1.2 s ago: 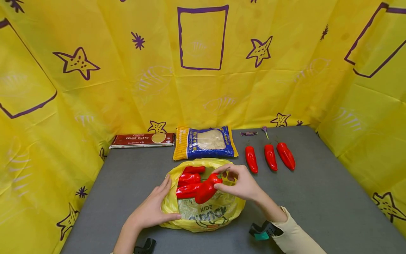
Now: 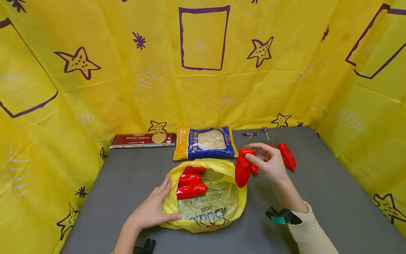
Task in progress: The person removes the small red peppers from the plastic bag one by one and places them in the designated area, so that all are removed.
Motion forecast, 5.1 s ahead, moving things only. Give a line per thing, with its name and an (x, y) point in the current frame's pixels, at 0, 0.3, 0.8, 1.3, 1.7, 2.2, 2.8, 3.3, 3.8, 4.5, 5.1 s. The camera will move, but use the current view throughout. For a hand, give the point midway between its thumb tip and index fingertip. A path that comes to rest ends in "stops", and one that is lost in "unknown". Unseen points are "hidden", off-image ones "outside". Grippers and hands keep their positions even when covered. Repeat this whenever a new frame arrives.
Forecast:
red pepper: (244, 167) (254, 165) (273, 161) (295, 160) (305, 161) (307, 159) (305, 156) stops
right hand: (246, 153) (254, 148) (274, 144) (294, 143) (303, 146) (304, 144) (303, 143) (305, 142) (306, 141) (284, 142) (247, 159)

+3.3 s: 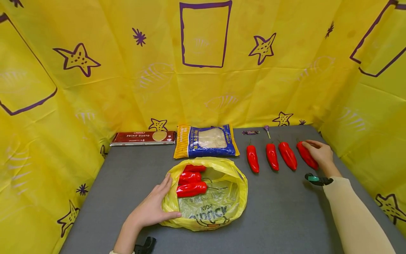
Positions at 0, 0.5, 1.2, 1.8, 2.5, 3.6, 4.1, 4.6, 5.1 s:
right hand: (307, 141) (308, 140) (286, 141) (248, 158) (202, 186) (198, 194) (199, 192) (200, 189) (203, 183)

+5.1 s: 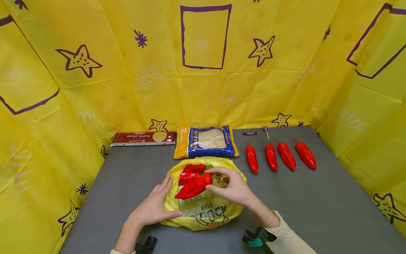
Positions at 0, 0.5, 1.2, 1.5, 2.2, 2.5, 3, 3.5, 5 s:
red pepper: (195, 186) (214, 167) (258, 170) (271, 177) (273, 187) (271, 187) (273, 188) (271, 185) (271, 183)
right hand: (203, 182) (226, 162) (265, 156) (272, 160) (268, 172) (267, 172) (268, 174) (268, 174) (232, 167)

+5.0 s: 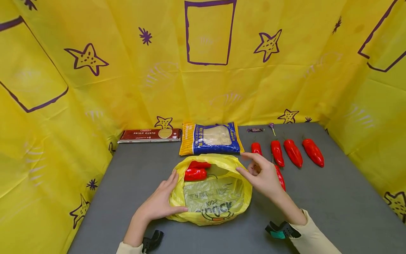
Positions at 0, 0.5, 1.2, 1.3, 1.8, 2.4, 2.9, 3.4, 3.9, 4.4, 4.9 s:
red pepper: (195, 174) (195, 174) (195, 174) (195, 174) (195, 174) (195, 177) (195, 177) (195, 175) (200, 181) (202, 179) (213, 177)
right hand: (237, 164) (206, 173) (194, 179) (194, 178) (198, 177) (198, 180) (198, 180) (198, 176) (198, 175) (203, 169) (215, 163)

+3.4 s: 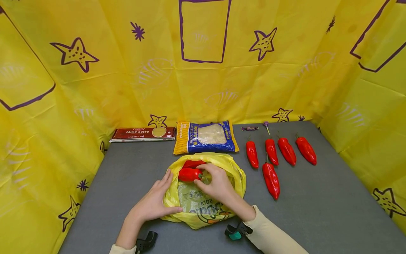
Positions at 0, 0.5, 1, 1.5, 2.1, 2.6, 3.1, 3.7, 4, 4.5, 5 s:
red pepper: (190, 175) (195, 181) (197, 179) (209, 176) (240, 170) (266, 169) (293, 175) (293, 186) stops
right hand: (193, 176) (193, 175) (198, 169) (210, 162) (243, 155) (273, 155) (296, 159) (291, 169) stops

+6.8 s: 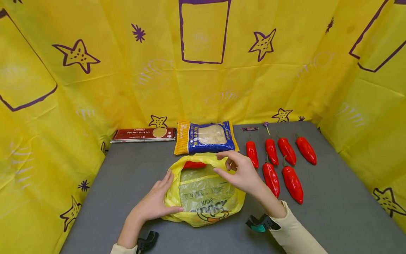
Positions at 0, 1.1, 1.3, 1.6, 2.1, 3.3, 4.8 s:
red pepper: (194, 165) (194, 165) (194, 167) (194, 170) (194, 173) (206, 175) (248, 180)
right hand: (213, 165) (198, 171) (199, 170) (197, 174) (197, 177) (214, 170) (251, 164)

